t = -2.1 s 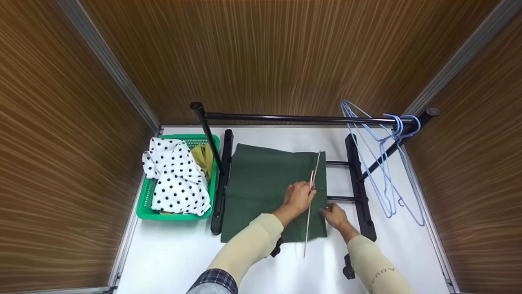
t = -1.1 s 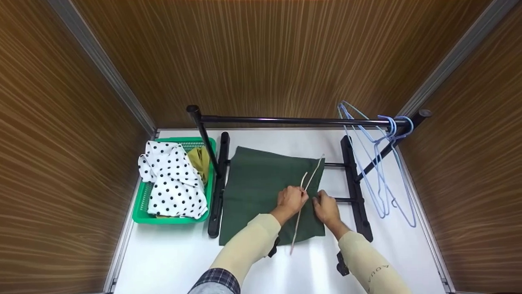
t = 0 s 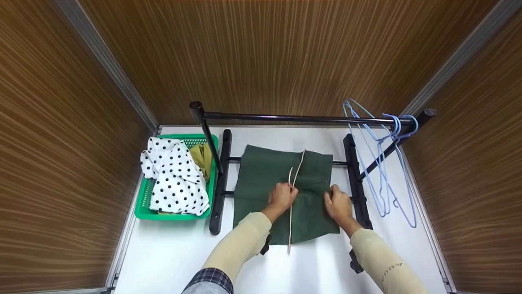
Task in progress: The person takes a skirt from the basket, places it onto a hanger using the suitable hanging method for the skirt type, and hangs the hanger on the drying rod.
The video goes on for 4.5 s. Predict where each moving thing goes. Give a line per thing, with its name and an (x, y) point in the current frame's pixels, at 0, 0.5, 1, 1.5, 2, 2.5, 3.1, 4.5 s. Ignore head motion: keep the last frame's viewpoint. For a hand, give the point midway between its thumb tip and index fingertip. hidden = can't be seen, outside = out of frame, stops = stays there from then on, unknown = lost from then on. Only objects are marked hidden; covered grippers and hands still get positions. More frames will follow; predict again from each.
dark green skirt: (281, 181) (298, 198) (300, 200) (298, 200) (296, 201) (302, 197) (294, 205) (318, 189)
pink wire hanger: (292, 200) (288, 199) (288, 200) (287, 200) (289, 200) (295, 198) (308, 191) (340, 170)
left hand: (297, 189) (294, 189) (292, 187) (292, 187) (295, 183) (299, 179) (274, 182) (212, 201)
right hand: (333, 191) (340, 190) (346, 194) (341, 208) (306, 207) (300, 210) (316, 203) (349, 186)

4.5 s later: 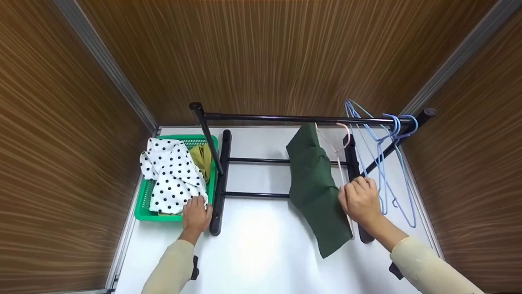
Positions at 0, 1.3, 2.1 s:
dark green skirt: (318, 189) (346, 184) (349, 185)
pink wire hanger: (340, 170) (375, 164) (377, 166)
right hand: (350, 185) (381, 174) (384, 175)

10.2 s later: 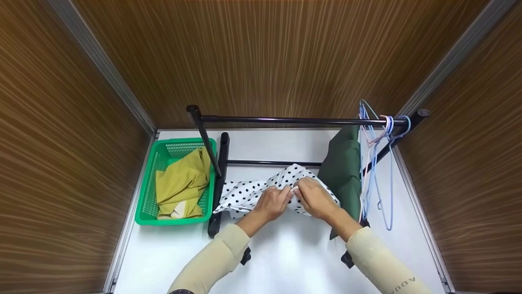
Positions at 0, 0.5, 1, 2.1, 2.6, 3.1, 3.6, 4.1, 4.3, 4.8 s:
white polka-dot skirt: (281, 185) (279, 183) (278, 182) (284, 182) (283, 182) (287, 184) (289, 188) (291, 192) stops

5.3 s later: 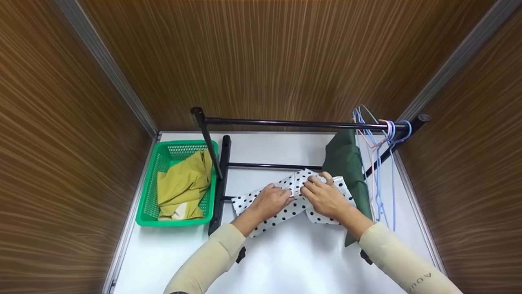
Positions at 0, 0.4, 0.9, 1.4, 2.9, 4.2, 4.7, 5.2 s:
left hand: (294, 196) (291, 195) (294, 194) (280, 192) (271, 177) (294, 187) (293, 189) (286, 190)
right hand: (310, 190) (310, 189) (305, 191) (310, 188) (317, 190) (299, 183) (302, 186) (304, 186)

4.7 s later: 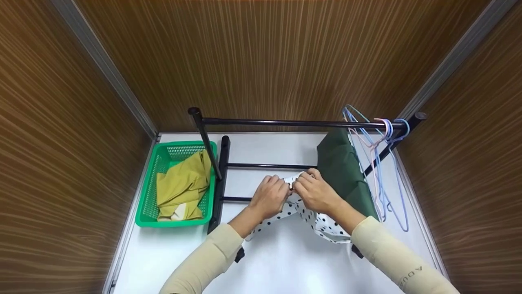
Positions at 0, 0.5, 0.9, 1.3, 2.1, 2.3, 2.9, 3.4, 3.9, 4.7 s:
white polka-dot skirt: (297, 206) (297, 205) (297, 205) (296, 204) (298, 201) (300, 200) (305, 197) (309, 194) (314, 191) hidden
left hand: (291, 188) (284, 189) (281, 190) (278, 189) (271, 188) (270, 188) (255, 189) (243, 187) (222, 176) unknown
right hand: (300, 186) (302, 185) (303, 185) (303, 185) (313, 181) (315, 178) (324, 171) (334, 166) (357, 161) unknown

